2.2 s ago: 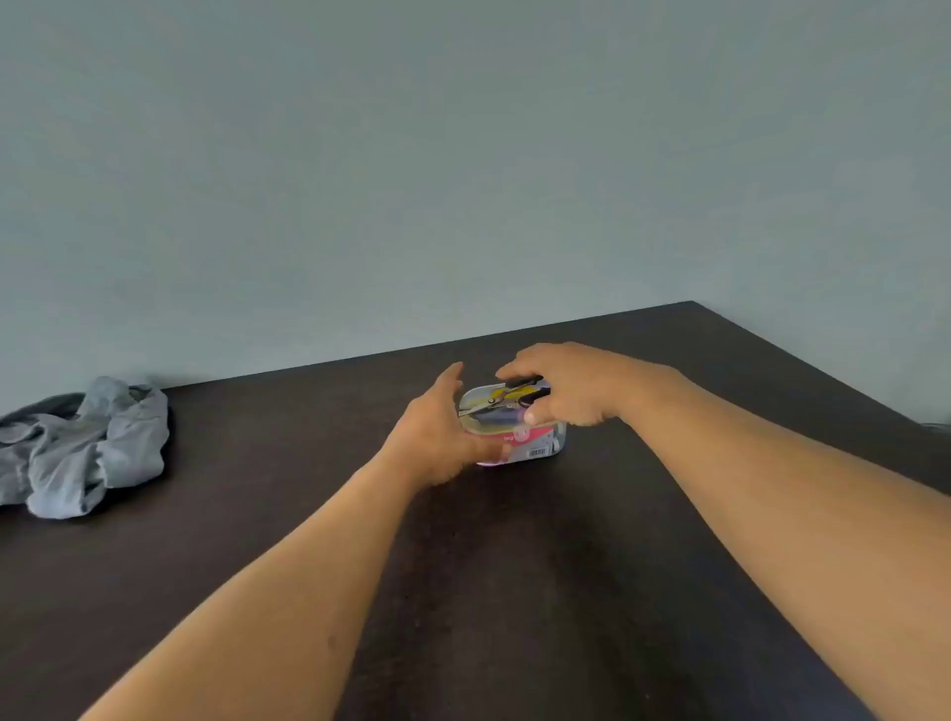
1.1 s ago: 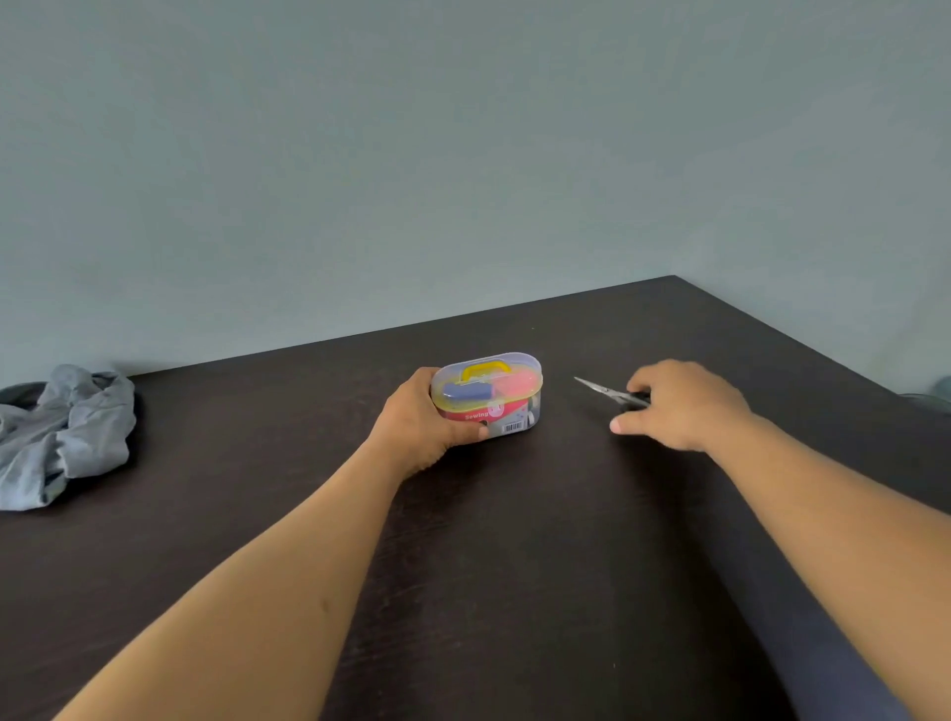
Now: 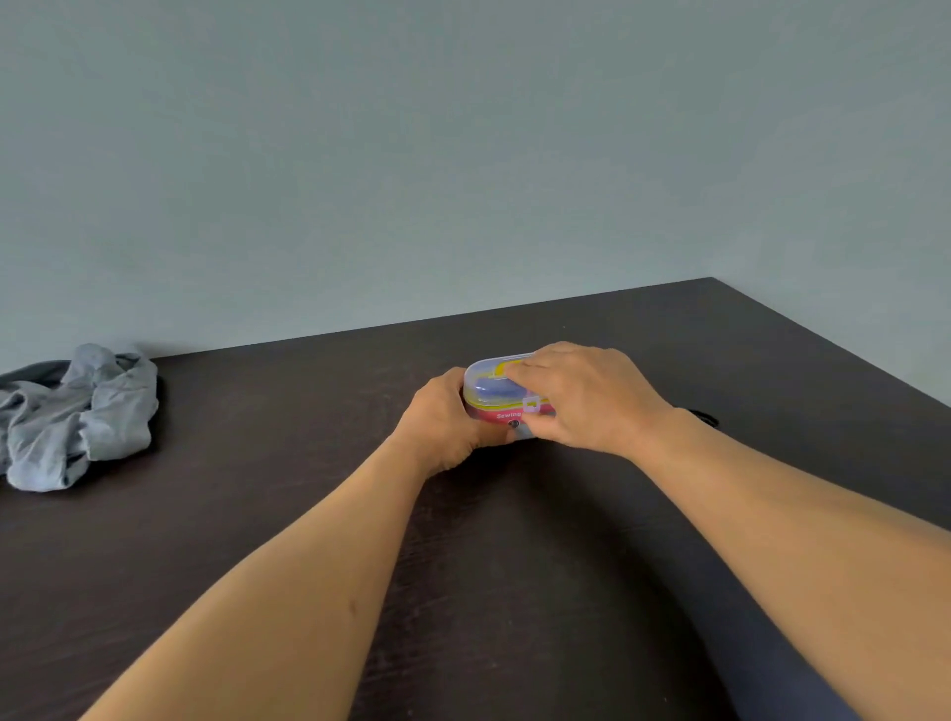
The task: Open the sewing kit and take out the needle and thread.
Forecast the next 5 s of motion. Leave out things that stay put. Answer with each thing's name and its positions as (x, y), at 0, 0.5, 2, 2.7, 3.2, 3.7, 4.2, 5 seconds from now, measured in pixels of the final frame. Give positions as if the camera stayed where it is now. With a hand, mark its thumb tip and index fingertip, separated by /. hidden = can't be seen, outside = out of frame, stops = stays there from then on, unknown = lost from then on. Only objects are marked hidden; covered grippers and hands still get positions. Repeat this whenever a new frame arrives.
spool of black thread: hidden (503, 390) (522, 448) (526, 481) stops
gray shirt: (77, 418) (77, 418) (77, 418) (77, 418) (77, 418) (66, 421) (106, 495) (184, 585)
left hand: (523, 438)/(494, 388) (516, 442)/(492, 389) (505, 449)/(476, 397) (374, 421)/(333, 381) (18, 453)/outside (13, 462)/(10, 437) (19, 562)/(20, 556) (61, 700)/(74, 679)
right hand: (518, 407)/(500, 365) (514, 317)/(512, 328) (542, 456)/(537, 451) (398, 399)/(401, 360) (91, 422)/(114, 384) (87, 448)/(94, 436) (161, 525)/(155, 512) (243, 701)/(240, 642)

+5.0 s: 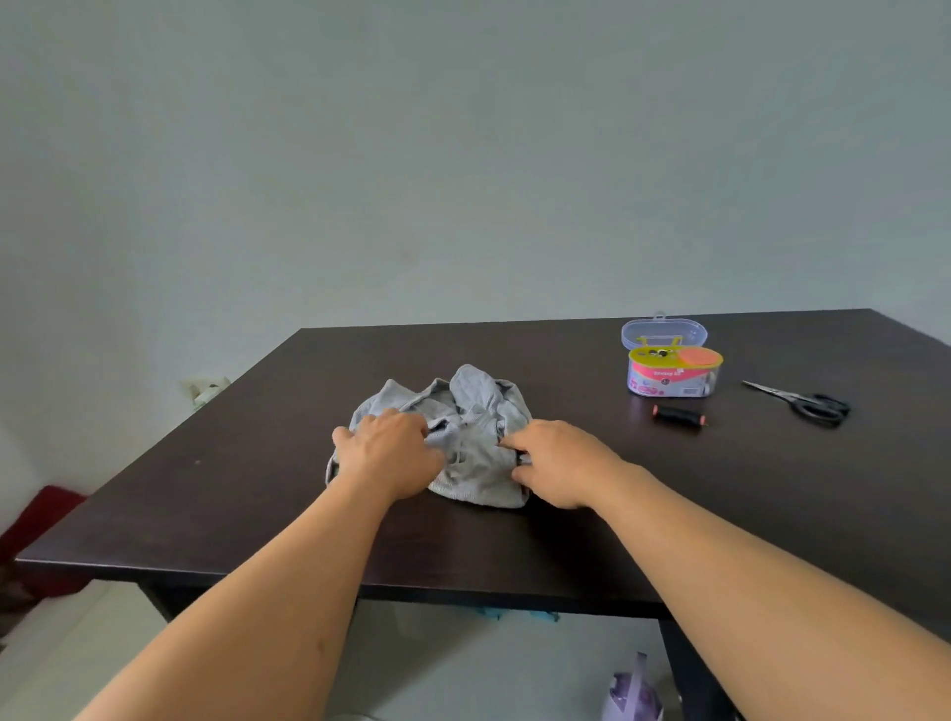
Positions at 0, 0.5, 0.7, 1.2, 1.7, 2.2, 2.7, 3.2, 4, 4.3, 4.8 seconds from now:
spool of black thread: (678, 416) (678, 416) (678, 416) (658, 390) (626, 339) (603, 333) (576, 334) (579, 323) (549, 326) (573, 324) (555, 321)
gray shirt: (453, 434) (509, 393) stops
left hand: (431, 444)/(426, 445) (611, 393)/(605, 379) (657, 411)/(653, 396) (647, 396)/(652, 393) (611, 349)/(620, 353) (584, 336)/(593, 334) (557, 338)/(567, 334) (561, 324)/(567, 323) (531, 326)/(537, 329) (552, 326)/(559, 327) (536, 325)/(540, 328)
right hand: (510, 470)/(501, 451) (658, 391)/(653, 391) (692, 414)/(698, 410) (682, 386)/(669, 380) (643, 324)/(636, 336) (650, 323)/(645, 328) (685, 302)/(675, 300) (580, 351)/(595, 312) (646, 363)/(644, 368) (579, 356)/(581, 313) (637, 327)/(632, 334)

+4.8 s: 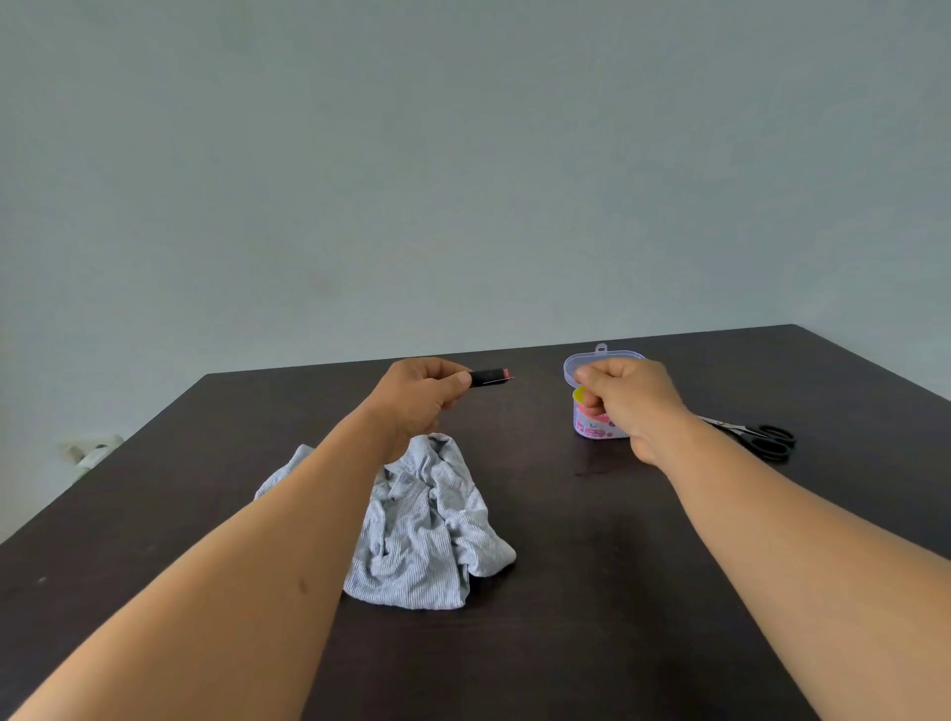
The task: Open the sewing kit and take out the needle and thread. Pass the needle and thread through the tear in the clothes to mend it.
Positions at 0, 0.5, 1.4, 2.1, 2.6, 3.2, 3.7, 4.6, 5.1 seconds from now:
spool of black thread: (486, 378) (490, 375) (495, 384) (576, 443) (586, 451) (578, 455) (569, 458) (569, 458) hidden
gray shirt: (412, 522) (412, 522) (412, 522) (412, 522) (412, 522) (412, 522) (412, 522) (363, 525) (342, 468)
thin sewing needle: hidden hidden (527, 386) (651, 344) (659, 325) (506, 415) (409, 429) (445, 499) hidden
left hand: (467, 376)/(472, 379) (471, 370)/(476, 374) (475, 383)/(482, 381) (557, 443)/(556, 439) (570, 457)/(557, 434) (457, 423)/(467, 419) (404, 429)/(401, 435) (381, 444)/(373, 464) (321, 411)/(320, 402)
right hand: (578, 372)/(573, 380) (579, 397)/(564, 363) (539, 385)/(539, 390) (661, 353)/(665, 359) (668, 334)/(676, 337) (519, 420)/(523, 422) (408, 427)/(413, 433) (433, 542)/(439, 522) (426, 376)/(421, 378)

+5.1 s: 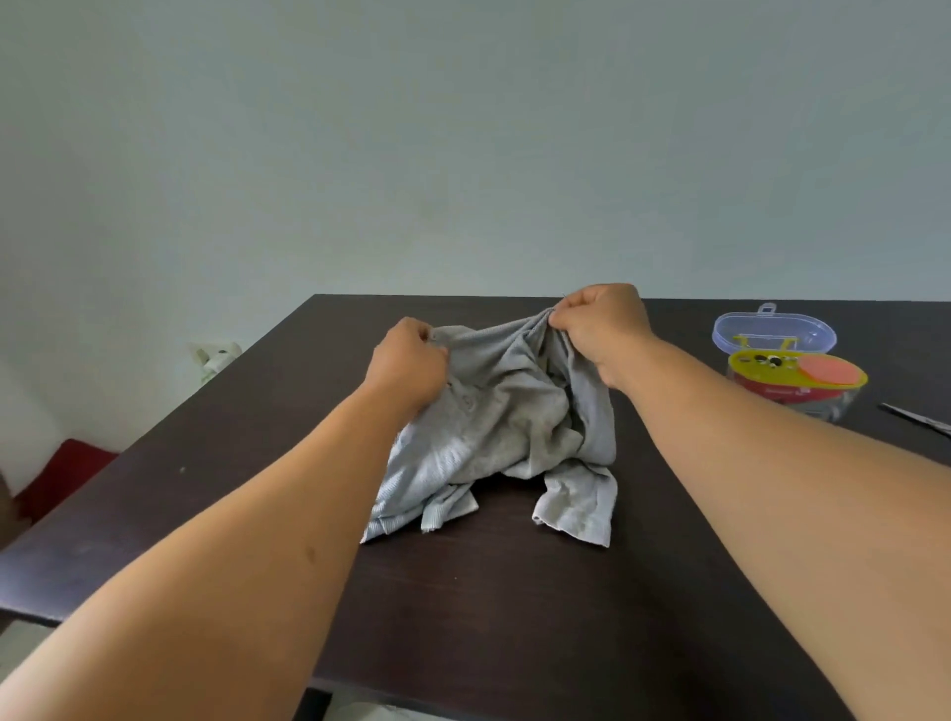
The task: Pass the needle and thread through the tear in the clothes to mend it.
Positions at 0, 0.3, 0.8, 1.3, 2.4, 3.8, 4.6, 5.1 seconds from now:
gray shirt: (492, 418) (494, 465) (497, 408) (473, 425) (479, 405) (473, 419) stops
left hand: (437, 345)/(435, 335) (569, 452)/(543, 419) (487, 313)/(503, 328) (384, 335)/(406, 329) (467, 335)/(464, 334) (461, 377)/(421, 301) (438, 234)/(446, 259) (451, 314)/(461, 331)
right hand: (555, 319)/(551, 321) (548, 345)/(550, 337) (527, 339)/(533, 338) (540, 331)/(571, 327) (510, 268)/(509, 280) (549, 248)/(578, 248) (515, 358)/(525, 361) (504, 330)/(538, 338)

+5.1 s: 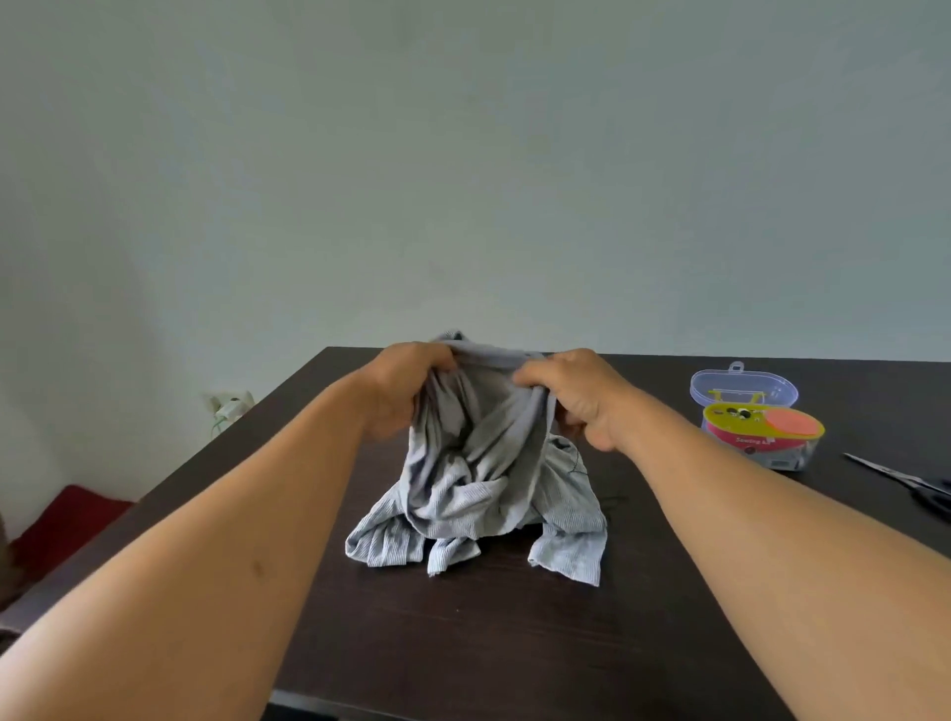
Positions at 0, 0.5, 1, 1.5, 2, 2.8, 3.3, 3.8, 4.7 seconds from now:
gray shirt: (478, 456) (485, 449) (485, 426) (486, 441) (493, 472) (499, 444) (503, 490) (479, 498) (480, 505)
left hand: (457, 370)/(466, 384) (479, 386)/(491, 399) (458, 304)/(466, 324) (457, 348)/(463, 360) (459, 387)/(484, 392) (453, 353)/(473, 357) (456, 410)/(484, 413) (453, 401)/(490, 410) (432, 420)/(478, 431)
right hand: (503, 384)/(532, 391) (531, 359)/(569, 351) (525, 382)/(521, 384) (548, 357)/(569, 350) (503, 408)/(508, 397) (549, 313)/(578, 322) (533, 408)/(527, 404) (464, 444)/(462, 441) (478, 441)/(471, 446)

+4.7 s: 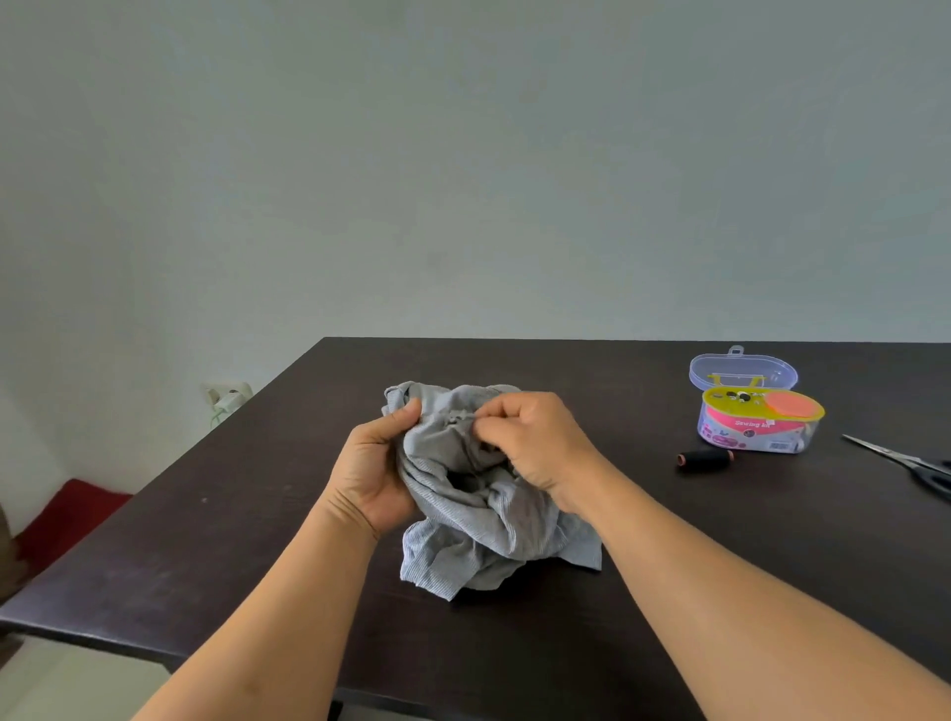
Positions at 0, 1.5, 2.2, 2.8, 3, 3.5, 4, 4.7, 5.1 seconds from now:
gray shirt: (478, 491) (495, 505) (496, 507) (499, 502) (499, 503) (506, 510) stops
left hand: (430, 406)/(476, 418) (490, 407)/(499, 404) (477, 433)/(482, 429) (487, 415)/(500, 398) (496, 412)/(509, 411) (499, 436)/(511, 437) (485, 421)/(502, 423) (495, 407)/(507, 410) (504, 414)/(506, 416)
right hand: (475, 428)/(469, 432) (503, 432)/(519, 431) (538, 436)/(538, 440) (523, 381)/(506, 381) (528, 385)/(516, 385) (556, 425)/(537, 416) (534, 404)/(525, 416) (536, 399)/(527, 401) (550, 405)/(541, 407)

